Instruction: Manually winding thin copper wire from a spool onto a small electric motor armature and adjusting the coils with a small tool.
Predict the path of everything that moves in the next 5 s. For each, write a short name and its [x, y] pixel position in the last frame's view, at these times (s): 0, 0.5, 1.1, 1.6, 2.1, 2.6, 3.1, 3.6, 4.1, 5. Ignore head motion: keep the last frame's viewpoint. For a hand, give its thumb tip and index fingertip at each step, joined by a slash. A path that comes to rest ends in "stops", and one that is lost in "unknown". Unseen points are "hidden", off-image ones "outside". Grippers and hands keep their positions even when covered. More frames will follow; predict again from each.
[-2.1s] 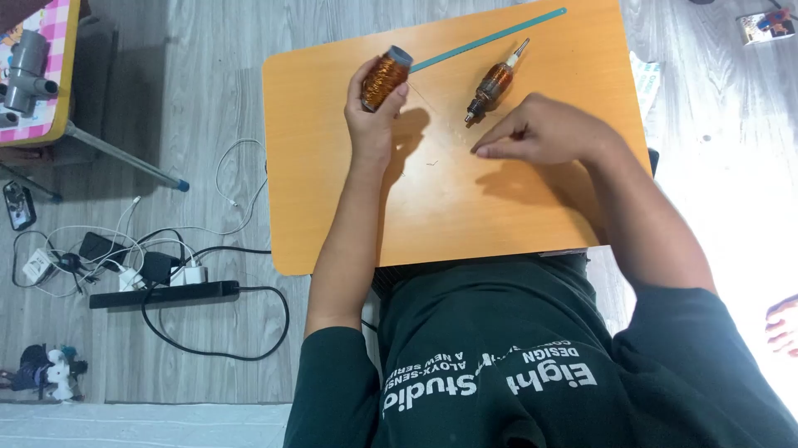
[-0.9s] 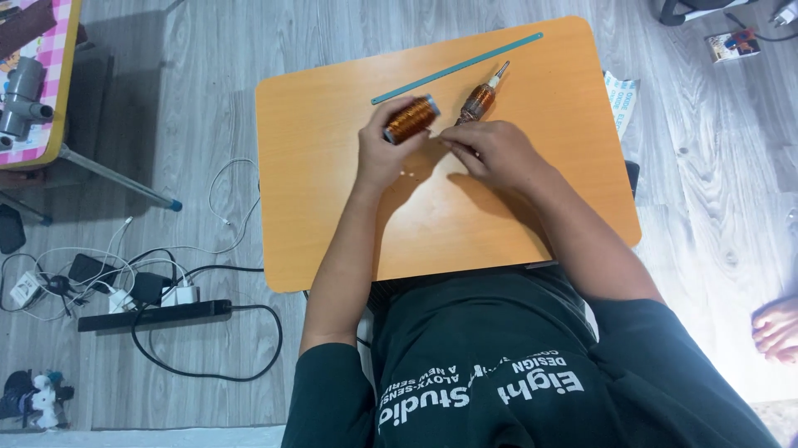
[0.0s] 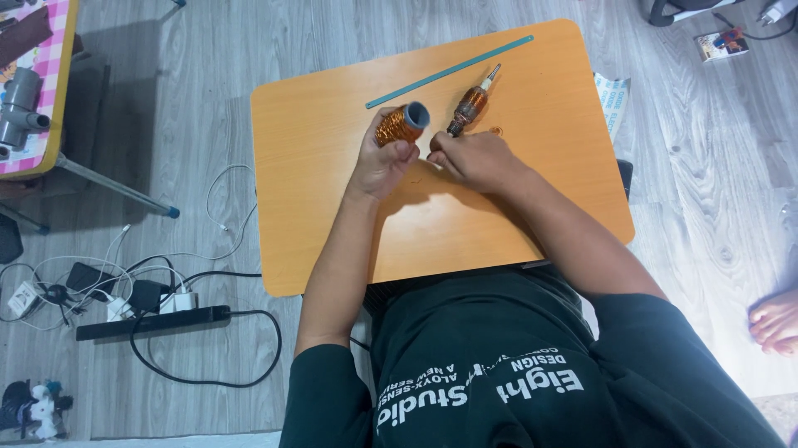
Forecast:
copper wire spool on grey tube: [401, 124] [394, 117] [421, 149] [403, 118] [400, 120] [382, 119] [407, 132] [417, 133] [407, 123] [384, 116]
thin copper wire strand: [426, 147] [423, 151] [424, 146] [425, 143] [429, 139] [425, 136] [441, 127] [439, 123] [439, 118] [439, 110]
left hand: [411, 146]/[402, 113] [418, 128]/[385, 102] [431, 178]/[423, 129] [425, 133]/[395, 100] [421, 130]/[380, 96] [391, 111]/[388, 103] [426, 138]/[407, 111] [435, 146]/[417, 114] [419, 122]/[405, 107] [404, 119]/[380, 95]
right hand: [431, 154]/[439, 153] [426, 166]/[435, 161] [442, 132]/[438, 131] [432, 150]/[431, 148] [437, 142]/[436, 146] [437, 143]/[449, 156] [454, 114]/[453, 136] [439, 125]/[434, 124] [428, 137]/[441, 152] [459, 108]/[455, 102]

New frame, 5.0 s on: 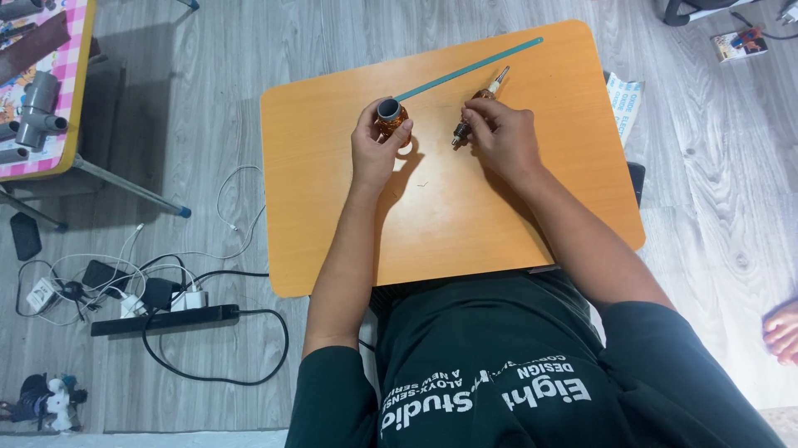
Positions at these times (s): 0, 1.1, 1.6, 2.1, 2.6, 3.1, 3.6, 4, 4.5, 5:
thin copper wire strand: [446, 115] [446, 136] [449, 122] [451, 124] [453, 118] [454, 121] [460, 116] [459, 116] [457, 114] [452, 121]
left hand: [411, 123]/[387, 99] [446, 133]/[445, 117] [428, 124]/[440, 124] [439, 129]/[445, 122] [439, 130]/[444, 125] [439, 130]/[444, 125] [425, 136]/[442, 127] [430, 127]/[443, 126] [432, 126]/[443, 125] [439, 131]/[447, 123]
right hand: [466, 113]/[463, 106] [455, 136]/[451, 132] [530, 100]/[507, 90] [489, 137]/[471, 127] [460, 123]/[462, 123] [471, 124]/[468, 104] [504, 85]/[500, 89] [522, 66]/[517, 81] [492, 102]/[488, 94] [457, 125]/[458, 97]

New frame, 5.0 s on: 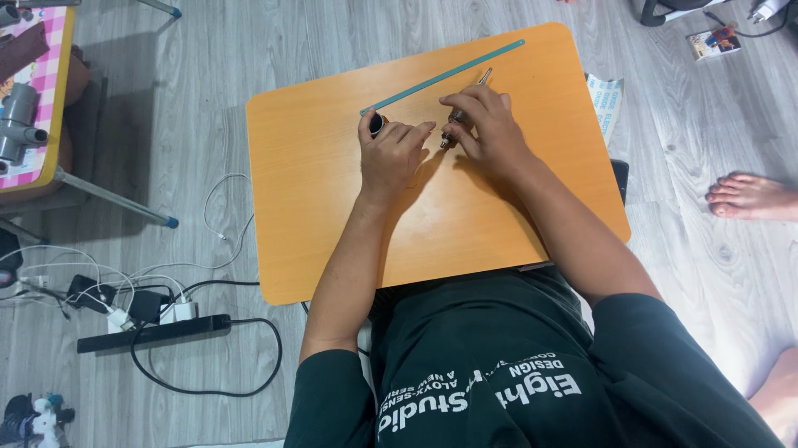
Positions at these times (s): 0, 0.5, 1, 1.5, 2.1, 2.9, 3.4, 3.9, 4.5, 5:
left hand: [425, 132]/[432, 125] [427, 132]/[431, 128] [426, 133]/[431, 127] [425, 133]/[430, 131] [426, 133]/[430, 131] [422, 131]/[427, 130] [423, 132]/[427, 128] [428, 132]/[431, 128] [432, 131]/[423, 110] [432, 133]/[427, 133]
right hand: [443, 126]/[442, 99] [437, 131]/[443, 126] [437, 130]/[438, 123] [438, 130]/[441, 127] [436, 125]/[435, 123] [434, 143]/[431, 127] [441, 119]/[442, 117] [445, 129]/[444, 117] [452, 134]/[437, 129] [438, 138]/[433, 132]

